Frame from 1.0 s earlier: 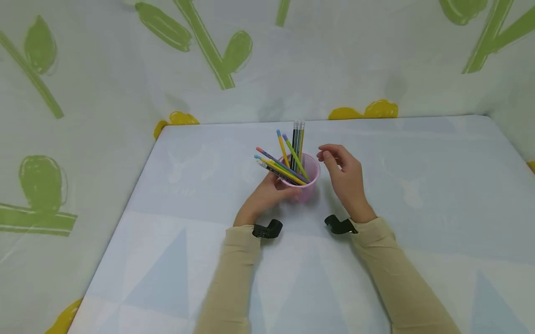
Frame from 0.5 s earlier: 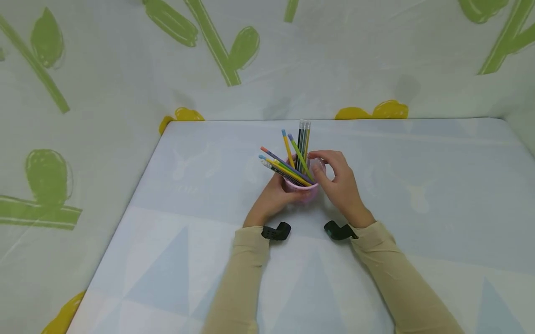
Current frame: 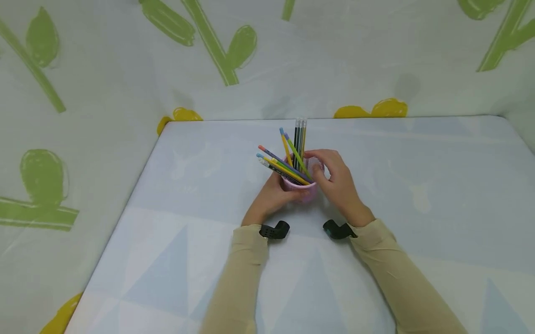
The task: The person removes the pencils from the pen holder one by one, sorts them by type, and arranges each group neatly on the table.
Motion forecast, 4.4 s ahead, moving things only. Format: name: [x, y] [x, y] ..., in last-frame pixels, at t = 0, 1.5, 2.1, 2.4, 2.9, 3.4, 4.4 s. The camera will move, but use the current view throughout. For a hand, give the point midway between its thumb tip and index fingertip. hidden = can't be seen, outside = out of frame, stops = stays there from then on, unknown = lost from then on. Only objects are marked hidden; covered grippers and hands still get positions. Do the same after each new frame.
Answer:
black striped pencil: hidden [284, 175] [298, 162] [319, 153] [349, 143] [367, 147] [357, 171]
right hand: [310, 159] [294, 179] [298, 174] [311, 161] [343, 142] [364, 139] [358, 153]

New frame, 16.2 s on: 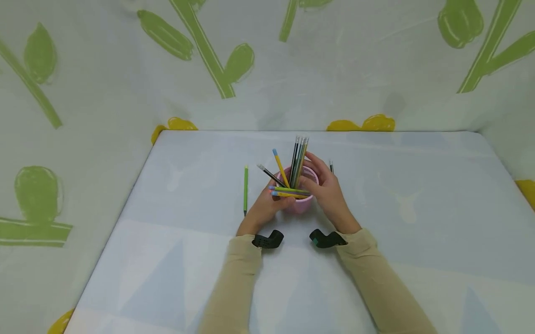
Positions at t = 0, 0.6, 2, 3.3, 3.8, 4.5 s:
yellow striped pencil with white eraser: [301, 163] [301, 163] [299, 172] [352, 154] [357, 158] [348, 172]
right hand: [302, 165] [302, 166] [295, 182] [351, 150] [358, 149] [347, 165]

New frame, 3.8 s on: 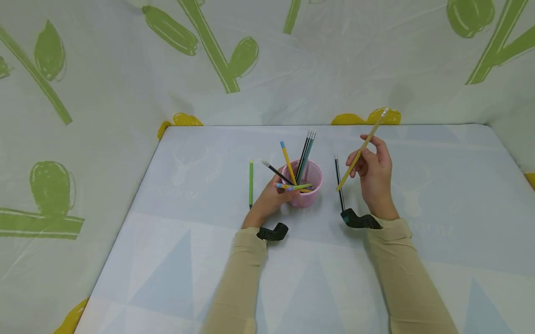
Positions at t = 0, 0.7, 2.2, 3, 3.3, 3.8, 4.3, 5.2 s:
yellow striped pencil with white eraser: [362, 150] [353, 165] [346, 185] [344, 187] [340, 166] stops
left hand: [296, 176] [296, 176] [296, 176] [295, 178] [295, 178] [295, 177] [296, 177] [286, 169]
right hand: [363, 142] [352, 159] [343, 172] [341, 169] [341, 164] [335, 158] [317, 164] [306, 177]

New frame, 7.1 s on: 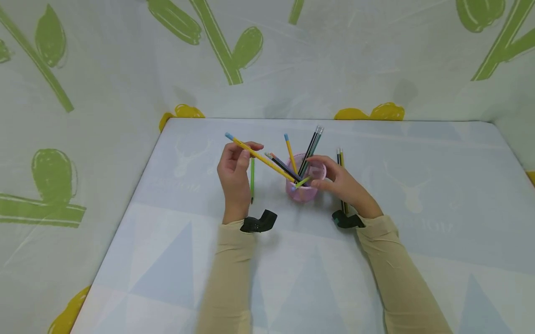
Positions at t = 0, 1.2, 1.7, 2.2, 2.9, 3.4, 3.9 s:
yellow pencil with blue cap: [260, 158] [253, 164] [249, 172] [252, 172] stops
left hand: [247, 148] [253, 163] [252, 166] [256, 168] [266, 164] [288, 170] [298, 170]

